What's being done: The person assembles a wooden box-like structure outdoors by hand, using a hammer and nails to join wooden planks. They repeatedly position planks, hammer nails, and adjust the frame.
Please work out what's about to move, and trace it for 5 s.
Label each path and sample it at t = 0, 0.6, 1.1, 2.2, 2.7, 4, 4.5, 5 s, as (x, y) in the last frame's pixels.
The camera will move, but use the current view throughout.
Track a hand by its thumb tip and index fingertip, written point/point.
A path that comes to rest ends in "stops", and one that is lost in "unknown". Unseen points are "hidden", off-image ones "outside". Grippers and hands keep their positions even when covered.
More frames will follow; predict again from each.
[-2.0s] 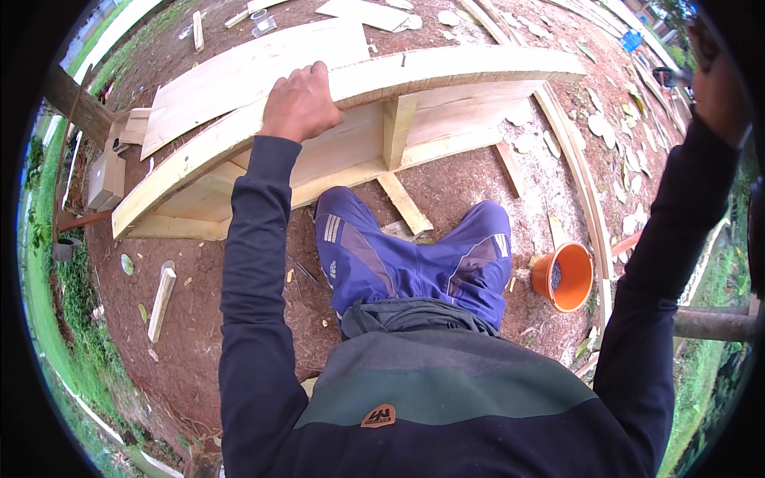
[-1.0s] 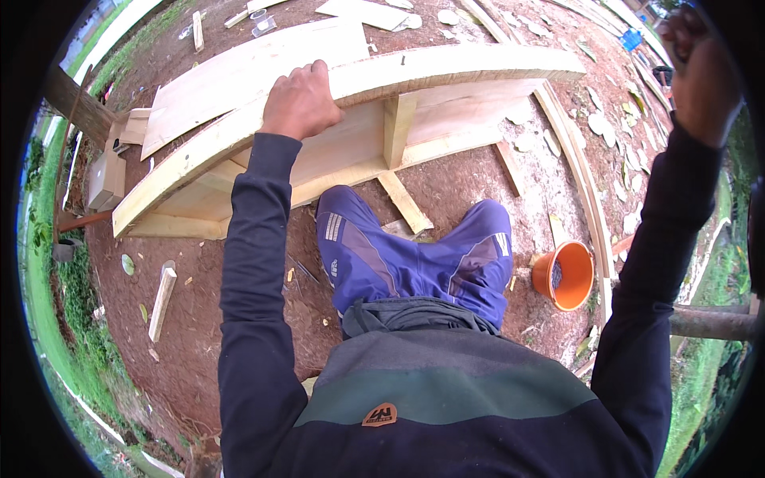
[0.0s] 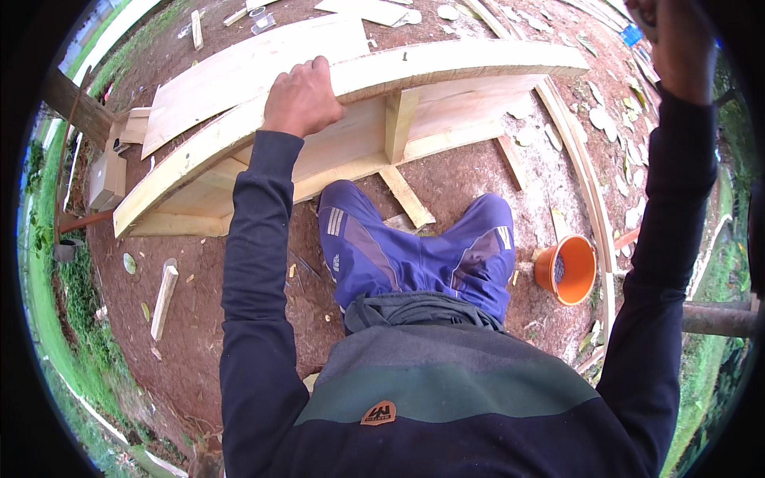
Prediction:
claw hammer with red and blue handle: hidden (483, 42) (496, 33) hidden (479, 81) (564, 21) (473, 68) (526, 30)
wooden frame with plywood panel: (367, 119) (363, 126) (365, 135) (374, 147) (368, 139) (368, 116) (370, 119) (365, 122)
left hand: (324, 104)/(311, 80) (328, 112)/(316, 86) (333, 133)/(323, 113) (344, 145)/(334, 127) (340, 137)/(329, 118) (329, 112)/(314, 83) stops
right hand: outside/(588, 2) (547, 71)/(561, 84) (557, 79)/(578, 105) (546, 48)/(537, 19) (543, 92)/(564, 83) (559, 49)/(556, 69) (527, 93)/(540, 105) (548, 74)/(556, 87)

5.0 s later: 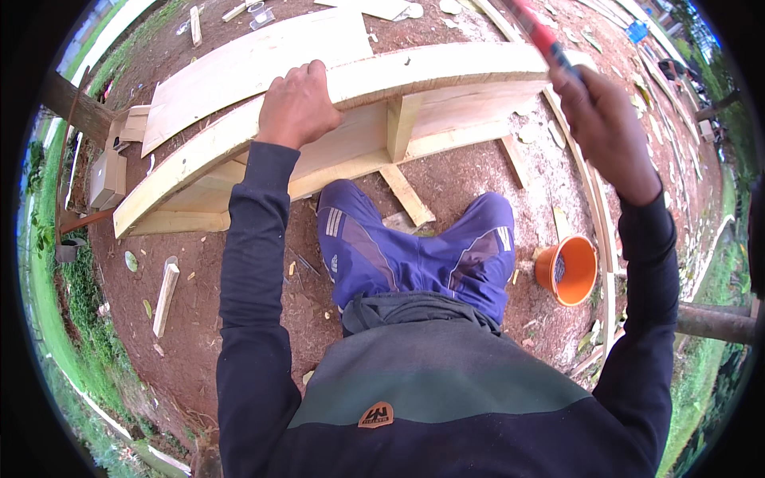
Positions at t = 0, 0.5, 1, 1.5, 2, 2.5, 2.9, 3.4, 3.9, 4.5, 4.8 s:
claw hammer with red and blue handle: (538, 32) hidden (694, 81) (632, 46) (486, 79) (531, 22) (525, 30) (653, 26) (626, 63) (529, 267) (526, 263)
wooden frame with plywood panel: (367, 121) (361, 122) (368, 124) (370, 121) (370, 120) (362, 125) (364, 126) (362, 126) (369, 122) (379, 123) (394, 124)
left hand: (326, 113)/(311, 85) (321, 107)/(310, 82) (330, 110)/(314, 80) (334, 103)/(319, 75) (335, 96)/(322, 71) (329, 101)/(312, 75) (330, 99)/(314, 72) (329, 98)/(313, 70) (332, 96)/(315, 59) (358, 103)/(353, 36) (390, 99)/(356, 41)
right hand: (560, 80)/(568, 95) (640, 43)/(622, 52) (685, 33)/(655, 32) (589, 92)/(583, 103) (537, 115)/(545, 121) (559, 78)/(563, 101) (544, 80)/(555, 104) (590, 42)/(579, 55) (566, 81)/(560, 99) (518, 286)/(519, 292) (514, 283)/(512, 288)

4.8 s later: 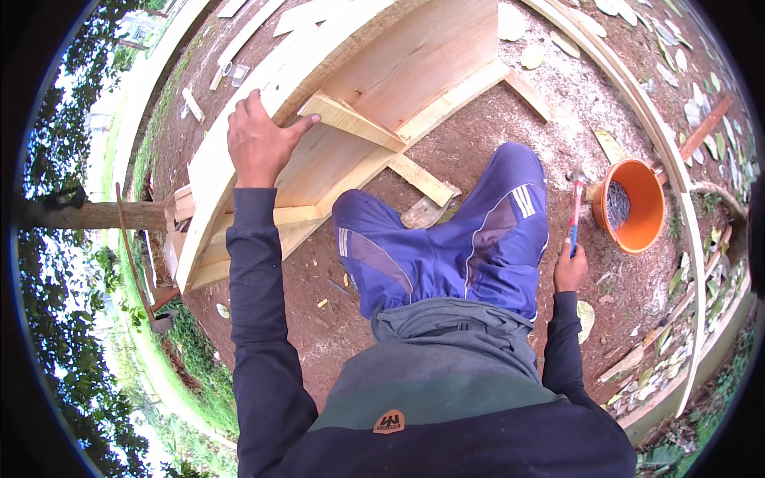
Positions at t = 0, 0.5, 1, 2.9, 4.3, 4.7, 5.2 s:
claw hammer with red and blue handle: (576, 212) (427, 168) (436, 125) (469, 175) (554, 271) (557, 256) (557, 256)
wooden frame with plywood panel: (335, 137) (333, 125) (330, 132) (303, 135) (317, 130) (329, 132) (323, 142)
left hand: (315, 119)/(256, 93) (305, 116)/(265, 91) (312, 115)/(266, 91) (231, 118)/(220, 118) (239, 117)/(213, 127) (363, 49)/(304, 4) (290, 75)/(259, 48)
right hand: (566, 240)/(568, 246) (462, 196)/(472, 192) (439, 154)/(425, 177) (479, 198)/(482, 205) (566, 235)/(575, 229) (515, 171)/(522, 158) (458, 182)/(469, 167)

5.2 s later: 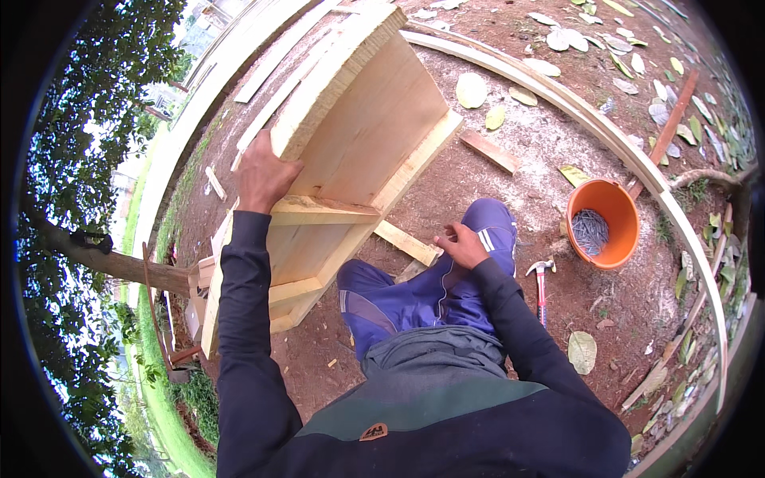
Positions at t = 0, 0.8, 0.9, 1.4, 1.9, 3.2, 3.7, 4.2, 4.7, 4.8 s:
wooden frame with plywood panel: (317, 209) (211, 258) (197, 242) (184, 216) (211, 198) (373, 185) (379, 173) (368, 178) (358, 185) (354, 189)
left hand: (292, 161)/(271, 141) (78, 307)/(70, 299) (66, 317)/(60, 309) (110, 320)/(110, 305) (167, 290)/(168, 274) (305, 289)/(318, 284) (273, 230)/(247, 219) (304, 209)/(272, 175) (300, 205)/(269, 179) (296, 207)/(264, 184)
right hand: (435, 238)/(446, 226) (323, 207)/(325, 184) (309, 176)/(312, 153) (206, 79)/(218, 32) (142, 100)/(138, 31) (308, 202)/(298, 173) (308, 197)/(286, 167) (523, 247)/(532, 246) (532, 249)/(537, 254) (536, 251)/(540, 253)

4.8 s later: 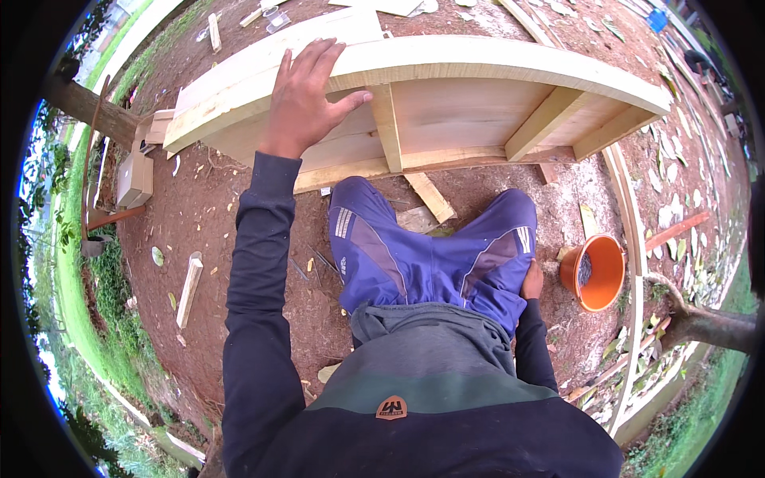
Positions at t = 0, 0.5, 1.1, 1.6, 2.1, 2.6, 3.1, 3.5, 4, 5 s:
short pale wood block: (429, 197) (429, 197) (429, 197) (427, 188) (402, 199) (407, 203) stops
left hand: (365, 96)/(340, 45) (369, 107)/(338, 46) (380, 94)/(348, 42) (391, 88)/(350, 40) (379, 99)/(342, 50) (262, 173)/(252, 173) (317, 285)/(317, 290) (317, 251)/(315, 256) (312, 246)/(311, 249) (318, 245)/(310, 245)
right hand: (531, 258)/(528, 260) (531, 258)/(528, 259) (529, 252)/(534, 247) (433, 210)/(446, 198) (402, 227)/(415, 213) (482, 185)/(494, 176) (540, 232)/(542, 224) (566, 267)/(563, 269) (557, 308)/(559, 312) (527, 312)/(531, 318)

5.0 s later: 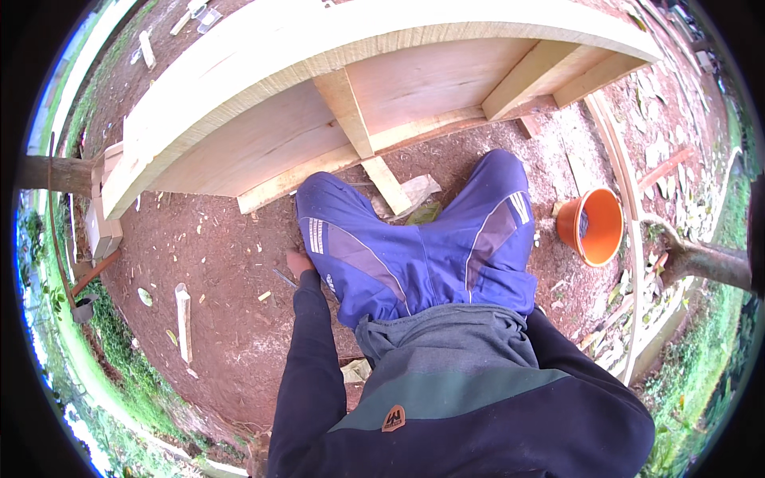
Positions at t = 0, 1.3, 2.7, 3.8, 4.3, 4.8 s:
claw hammer with red and blue handle: hidden (569, 72) outside hidden hidden hidden
long steel nail: hidden outside outside (310, 11) stops
left hand: (299, 244)/(291, 245) (303, 19)/(307, 17) (310, 23)/(312, 18) (202, 59)/(206, 89) stops
right hand: (529, 275)/(534, 280) (585, 163)/(572, 165) outside/(583, 8) unknown

